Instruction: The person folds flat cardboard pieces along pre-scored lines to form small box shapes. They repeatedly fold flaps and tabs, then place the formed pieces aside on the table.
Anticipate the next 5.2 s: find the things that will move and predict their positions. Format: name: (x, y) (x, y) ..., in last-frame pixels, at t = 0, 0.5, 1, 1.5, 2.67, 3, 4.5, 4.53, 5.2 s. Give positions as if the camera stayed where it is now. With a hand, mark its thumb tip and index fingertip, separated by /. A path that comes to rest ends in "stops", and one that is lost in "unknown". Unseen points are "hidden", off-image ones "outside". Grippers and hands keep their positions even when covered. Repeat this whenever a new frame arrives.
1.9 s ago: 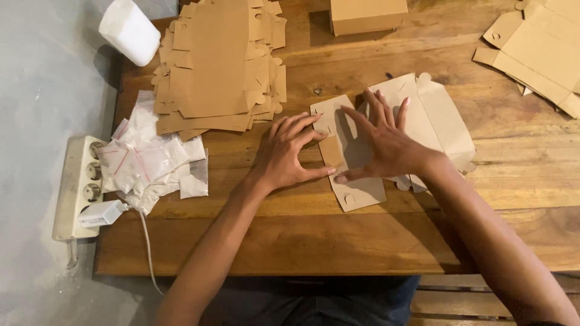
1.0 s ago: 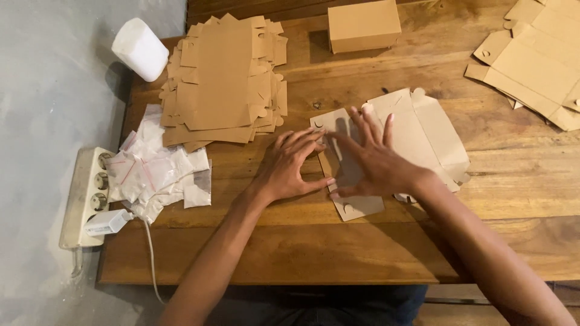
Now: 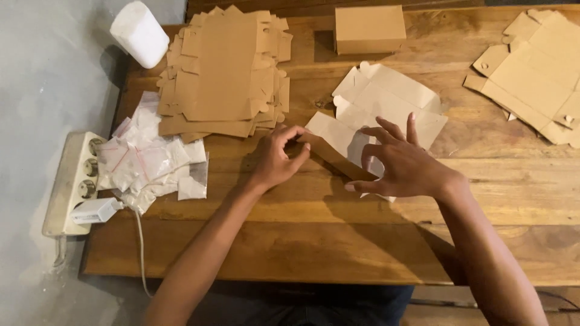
flat die-cut cardboard box blank: (373, 132) (358, 140) (362, 146) (343, 149) (337, 157) (337, 157) (357, 159) stops
left hand: (309, 148)/(311, 138) (292, 156)/(295, 180) (340, 193)/(346, 152) (346, 198)/(345, 165) (335, 205)/(343, 166) (341, 208)/(345, 160) (335, 193)/(339, 162) stops
right hand: (348, 192)/(367, 174) (380, 203)/(354, 204) (419, 161)/(409, 162) (406, 157)/(396, 148) (389, 165)/(387, 170) (368, 175)/(360, 168) (348, 200)/(352, 152) (345, 202)/(350, 152) (355, 198)/(356, 126)

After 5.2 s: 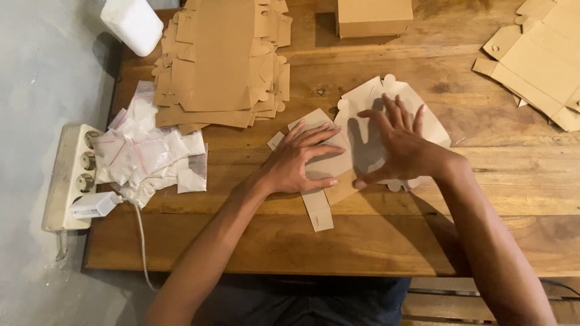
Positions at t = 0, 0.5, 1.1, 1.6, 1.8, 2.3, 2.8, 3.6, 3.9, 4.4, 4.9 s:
left hand: (337, 185)/(341, 153) (336, 186)/(342, 152) (338, 186)/(340, 152) (319, 163)/(297, 110) (319, 162)/(298, 118) (321, 164)/(300, 119) (316, 164)/(299, 118) (322, 162)/(302, 117) (315, 151)/(307, 120) (313, 152)/(317, 144) (319, 153)/(317, 145)
right hand: (358, 190)/(359, 116) (369, 183)/(367, 102) (334, 202)/(336, 111) (358, 186)/(362, 106) (350, 196)/(350, 112) (325, 207)/(324, 126) (364, 184)/(368, 104) (316, 207)/(314, 136) (334, 200)/(333, 124) (356, 185)/(360, 108) (316, 213)/(320, 130)

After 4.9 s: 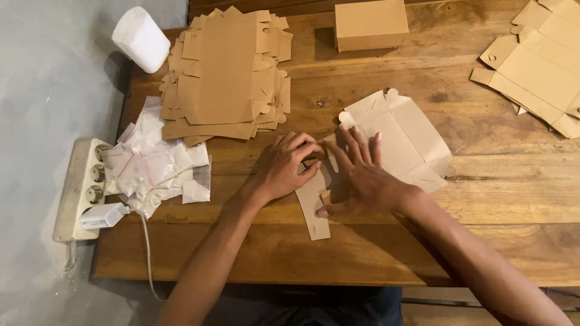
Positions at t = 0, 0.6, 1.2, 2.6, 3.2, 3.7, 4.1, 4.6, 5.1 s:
flat die-cut cardboard box blank: (364, 161) (361, 154) (343, 186) (314, 210) stops
left hand: (319, 163)/(318, 155) (317, 163)/(318, 156) (307, 162)/(317, 160) (338, 184)/(344, 151) stops
right hand: (317, 222)/(320, 141) (364, 180)/(359, 122) (371, 175)/(368, 157) (354, 154)/(347, 123) (342, 194)/(341, 125) (349, 159)/(357, 100) (347, 164)/(354, 105) (341, 199)/(342, 119) (349, 160)/(362, 103)

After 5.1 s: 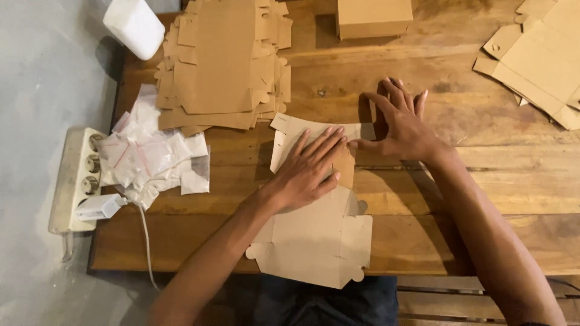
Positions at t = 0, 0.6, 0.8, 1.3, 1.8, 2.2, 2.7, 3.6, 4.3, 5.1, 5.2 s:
right hand: (351, 151)/(365, 93) (341, 191)/(345, 104) (346, 173)/(354, 95) (349, 147)/(362, 88) (345, 190)/(343, 113) (354, 156)/(360, 92) (350, 169)/(350, 102) (351, 143)/(361, 89) (343, 191)/(340, 117) (355, 139)/(364, 92) (353, 140)/(362, 92)

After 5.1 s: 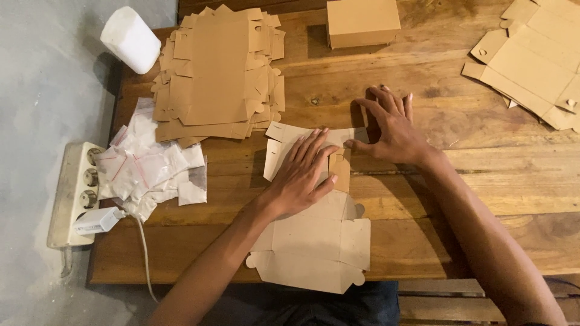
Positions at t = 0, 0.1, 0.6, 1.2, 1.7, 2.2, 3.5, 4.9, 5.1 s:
flat die-cut cardboard box blank: (311, 206) (311, 207) (309, 206) (308, 207) (309, 206) (309, 207) (319, 191) (312, 130) (308, 134)
left hand: (335, 180)/(338, 150) (336, 180)/(338, 150) (336, 180)/(337, 154) (299, 145)/(309, 127) (281, 163)/(274, 142) (284, 172)/(277, 150) (285, 161)/(272, 141) (265, 166)/(282, 168) (314, 161)/(312, 129)
right hand: (349, 145)/(355, 99) (347, 147)/(354, 99) (343, 169)/(346, 110) (339, 199)/(330, 132) (345, 173)/(338, 125) (332, 159)/(322, 152) (375, 162)/(366, 124) (375, 127)/(369, 139) (355, 145)/(346, 143)

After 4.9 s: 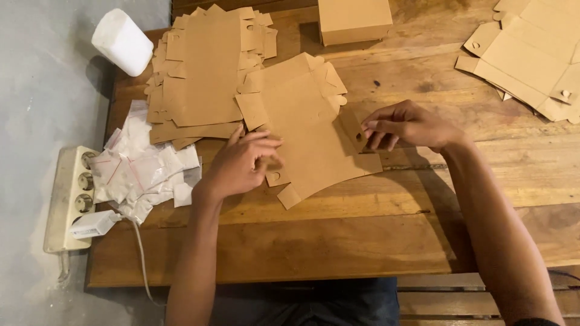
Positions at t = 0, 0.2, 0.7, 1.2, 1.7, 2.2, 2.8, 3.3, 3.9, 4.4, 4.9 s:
flat die-cut cardboard box blank: (306, 129) (303, 133) (309, 134) (324, 148) stops
left hand: (260, 166)/(277, 168) (309, 159)/(306, 128) (326, 176)/(330, 152) (329, 193)/(337, 177) (328, 193)/(336, 168) (327, 192)/(340, 163) stops
right hand: (369, 123)/(363, 136) (349, 143)/(341, 141) (348, 154)/(343, 140) (344, 176)/(353, 134) (329, 208)/(333, 136) (338, 186)/(346, 120) (342, 191)/(340, 128) (326, 211)/(322, 138) (347, 175)/(356, 107) (335, 203)/(327, 134) (334, 203)/(328, 131)

